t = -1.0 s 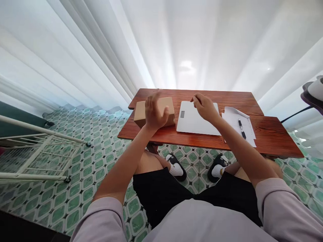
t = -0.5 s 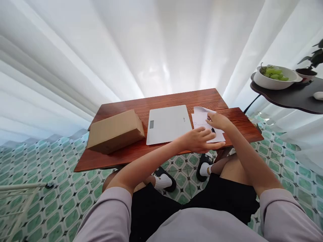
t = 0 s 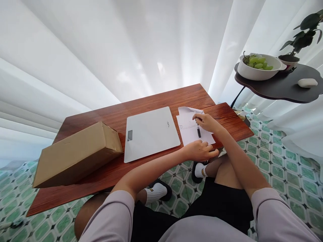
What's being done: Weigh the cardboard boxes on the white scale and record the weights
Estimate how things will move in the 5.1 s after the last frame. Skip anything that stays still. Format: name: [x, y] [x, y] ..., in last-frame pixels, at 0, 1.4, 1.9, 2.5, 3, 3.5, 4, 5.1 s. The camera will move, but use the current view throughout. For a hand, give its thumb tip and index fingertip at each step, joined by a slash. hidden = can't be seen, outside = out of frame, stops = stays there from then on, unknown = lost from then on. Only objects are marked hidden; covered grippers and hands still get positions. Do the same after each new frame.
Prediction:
black and silver pen: [198, 128] [210, 117] [209, 117] [210, 117] [206, 124] [199, 126] hidden [186, 131]
left hand: [210, 154]/[215, 152] [210, 152]/[212, 149] [210, 151]/[212, 149] [210, 151]/[211, 149] [210, 152]/[213, 149] [210, 152]/[214, 149] [196, 154]/[199, 153] [30, 179]/[32, 172]
right hand: [198, 119]/[193, 120] [195, 120]/[201, 123] [196, 120]/[201, 123] [197, 120]/[202, 124] [197, 117]/[199, 117] [201, 119]/[194, 117] [183, 119]/[179, 114] [90, 146]/[111, 131]

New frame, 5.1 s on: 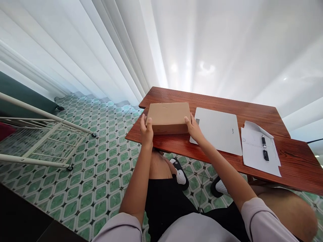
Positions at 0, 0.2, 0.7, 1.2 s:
brown cardboard box: [169, 118] [168, 118] [170, 117] [176, 108]
left hand: [149, 118]/[145, 114] [151, 119]/[149, 115] [151, 120]/[150, 114] [157, 111]/[155, 103]
right hand: [185, 117]/[190, 112] [184, 117]/[186, 112] [186, 118]/[186, 112] [197, 110]/[195, 103]

